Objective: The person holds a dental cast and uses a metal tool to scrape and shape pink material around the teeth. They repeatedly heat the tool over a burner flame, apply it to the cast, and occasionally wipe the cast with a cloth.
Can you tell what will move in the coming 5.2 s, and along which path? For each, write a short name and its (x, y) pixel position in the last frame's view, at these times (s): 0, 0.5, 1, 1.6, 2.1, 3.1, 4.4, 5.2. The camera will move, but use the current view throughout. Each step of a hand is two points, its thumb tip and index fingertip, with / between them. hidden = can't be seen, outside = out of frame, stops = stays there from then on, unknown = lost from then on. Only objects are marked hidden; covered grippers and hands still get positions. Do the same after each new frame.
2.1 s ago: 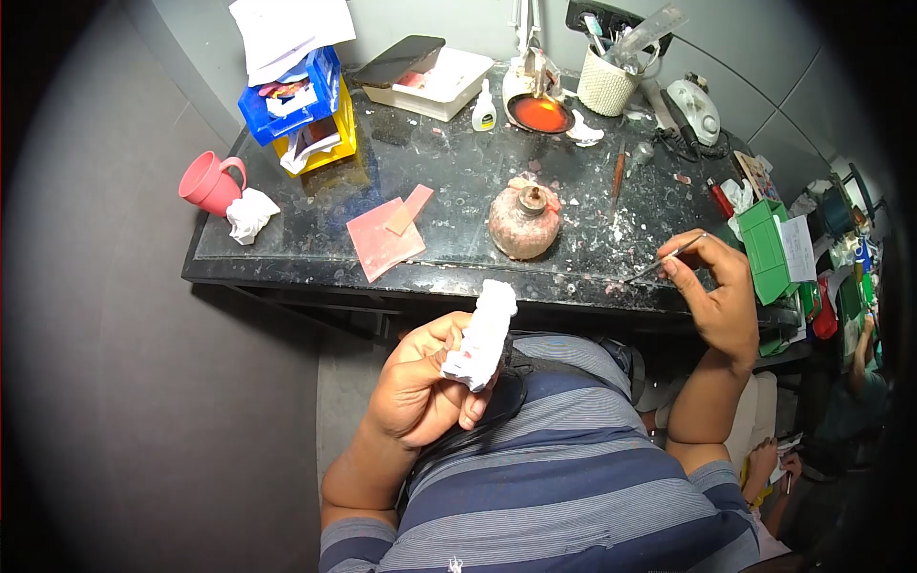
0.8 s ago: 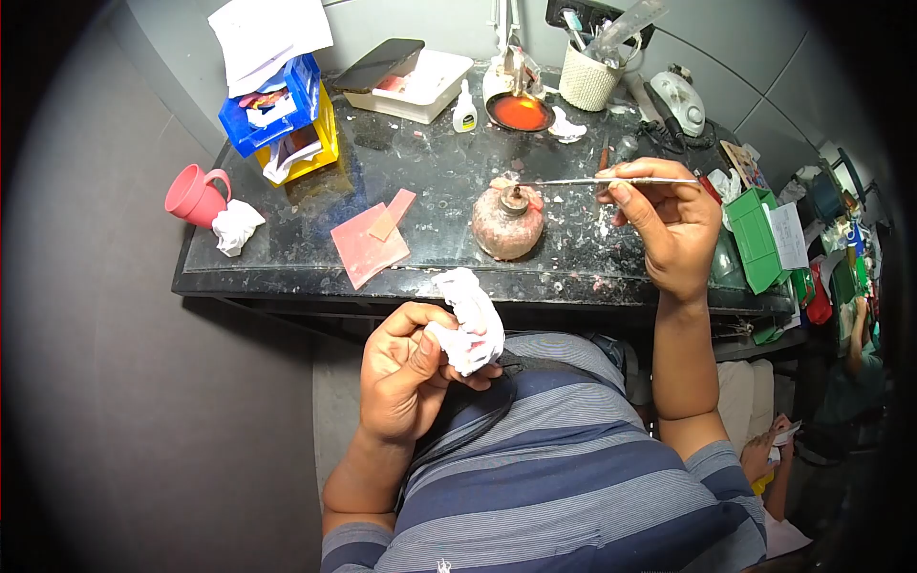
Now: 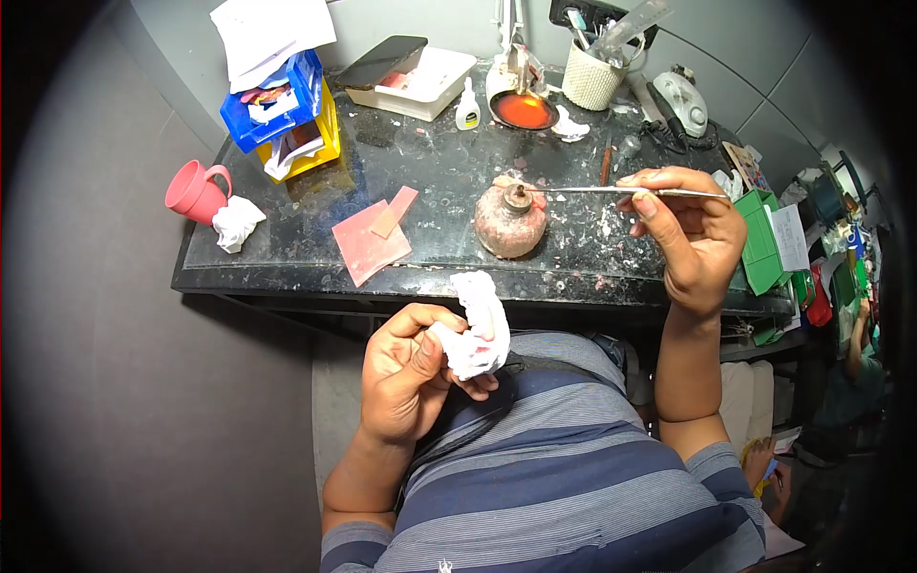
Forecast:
white dental cast with pink wax: (479, 331) (483, 340) (484, 340) (484, 341) (484, 343) (482, 377) (430, 278) (487, 173)
metal wax spatula: (629, 191) (634, 319) (624, 314) (629, 317) (631, 319) (642, 348) (714, 225) (692, 230)
left hand: (431, 336)/(457, 319) (435, 342)/(459, 326) (436, 341)/(460, 325) (434, 343)/(459, 327) (434, 346)/(459, 329) (430, 346)/(483, 343) (387, 267)/(410, 248) (469, 144)/(476, 121)
right hand: (643, 200)/(648, 179) (658, 329)/(674, 309) (651, 329)/(660, 305) (645, 320)/(670, 298) (645, 325)/(667, 303) (660, 357)/(688, 330) (750, 243)/(755, 213) (723, 246)/(718, 225)

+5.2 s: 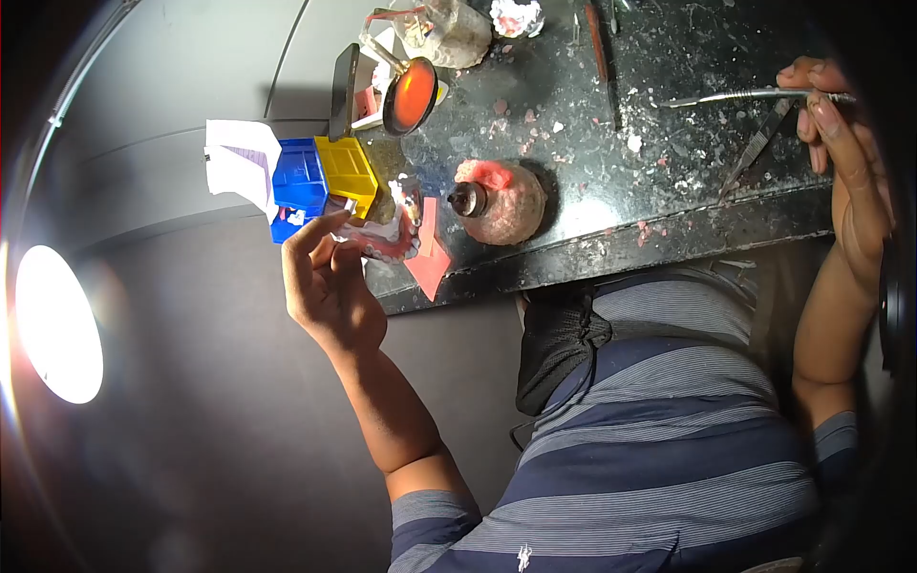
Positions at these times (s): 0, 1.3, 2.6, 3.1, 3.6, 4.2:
white dental cast with pink wax: (390, 229) (482, 487) (518, 485) (540, 480) (530, 487) (523, 455)
left hand: (347, 234)/(336, 212) (431, 456)/(481, 427) (479, 455)/(537, 429) (491, 437)/(535, 407) (478, 445)/(526, 413) (480, 423)/(535, 405)
right hand: (832, 115)/(801, 67) (771, 110)/(765, 86) stops

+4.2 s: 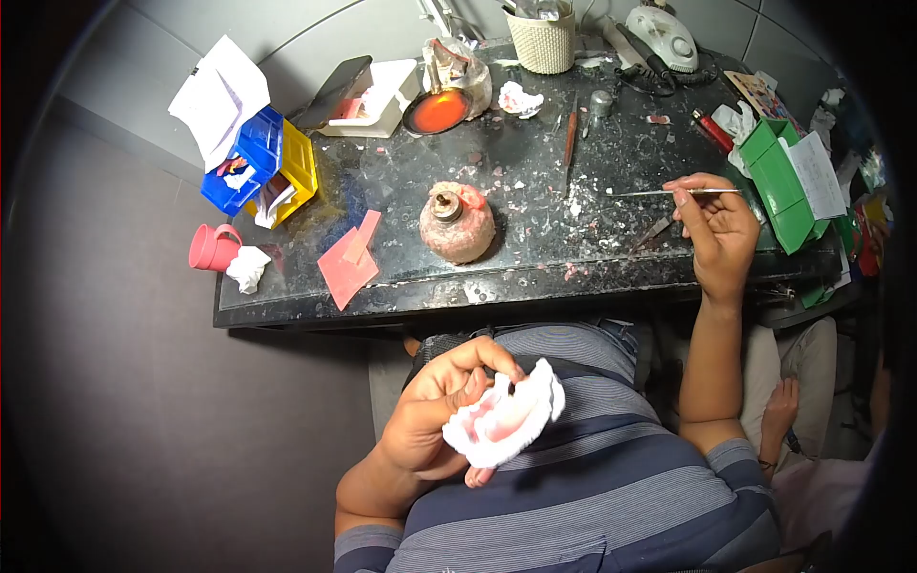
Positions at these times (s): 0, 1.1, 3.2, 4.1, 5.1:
white dental cast with pink wax: (506, 417) (458, 359) (478, 348) (376, 220) (427, 205)
left hand: (467, 380)/(511, 370) (483, 382)/(484, 317) (476, 424)/(464, 294) (407, 253)/(366, 207) (457, 248)/(407, 172)

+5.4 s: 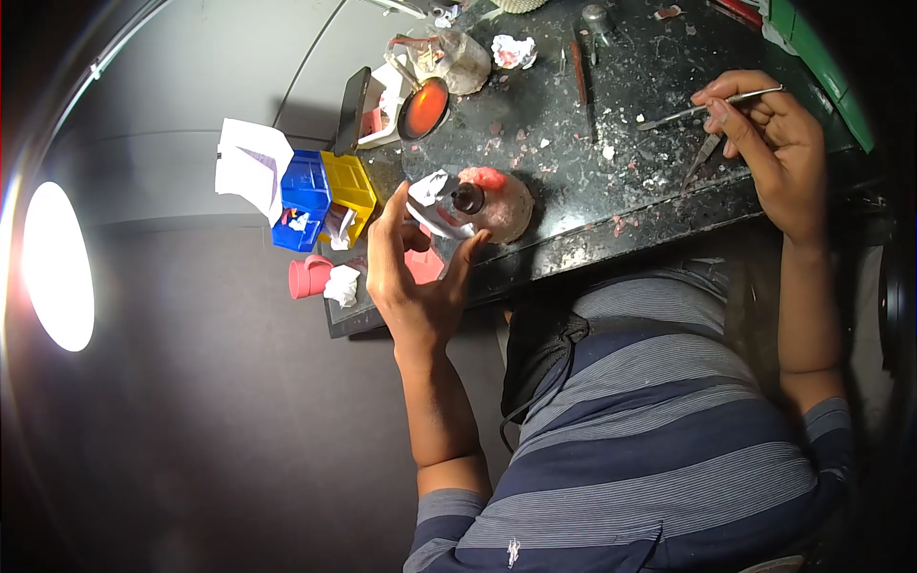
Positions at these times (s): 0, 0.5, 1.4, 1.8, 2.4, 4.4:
white dental cast with pink wax: (437, 209) (464, 355) (500, 440) (521, 440) (506, 402) (494, 346)
left hand: (481, 236)/(402, 191) (363, 362)/(483, 334) (388, 438)/(528, 418) (406, 427)/(527, 424) (402, 458)/(529, 373) (453, 417)/(496, 298)

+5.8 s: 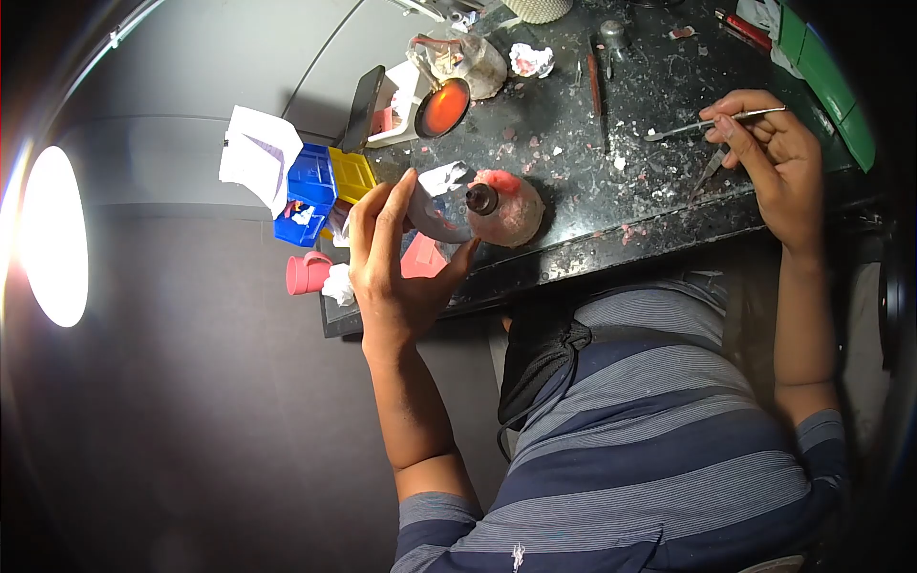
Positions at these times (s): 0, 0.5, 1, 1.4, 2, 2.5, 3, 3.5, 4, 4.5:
white dental cast with pink wax: (438, 203) (460, 202) (355, 219) (402, 325) (460, 446) (458, 449) (406, 233) (446, 200) (458, 205) (397, 313)
left hand: (465, 240)/(413, 174) (470, 236)/(441, 164) (397, 245)/(336, 202) (364, 392)/(396, 296) (372, 513)/(474, 391) (385, 521)/(477, 381) (443, 277)/(378, 203) (449, 245)/(434, 162) (457, 249)/(450, 167) (393, 371)/(380, 292)

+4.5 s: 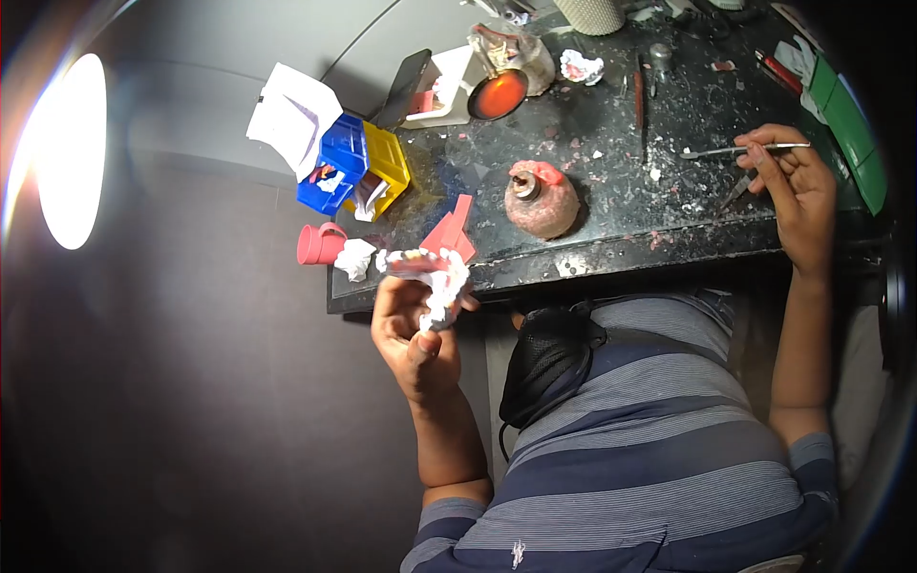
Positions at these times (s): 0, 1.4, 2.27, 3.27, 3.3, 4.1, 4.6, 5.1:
white dental cast with pink wax: (434, 282) (497, 398) (478, 364) (485, 349) (484, 345) (465, 328) (466, 341) (459, 348)
metal wax spatula: (747, 149) (745, 147) (744, 147) (745, 148) (746, 148) (568, 153) (565, 141) hidden
left hand: (427, 339)/(415, 261) (467, 514)/(460, 346) (421, 446)/(474, 324) (428, 411)/(480, 310) (435, 406)/(480, 307) (411, 331)/(476, 299) (427, 342)/(482, 311) (413, 351)/(482, 318)
right hand: (757, 150)/(750, 139) (755, 149)/(749, 138) (755, 149)/(749, 137) (756, 149)/(751, 135) (756, 149)/(751, 135) (588, 154)/(575, 135) (587, 136)/(573, 119) unknown

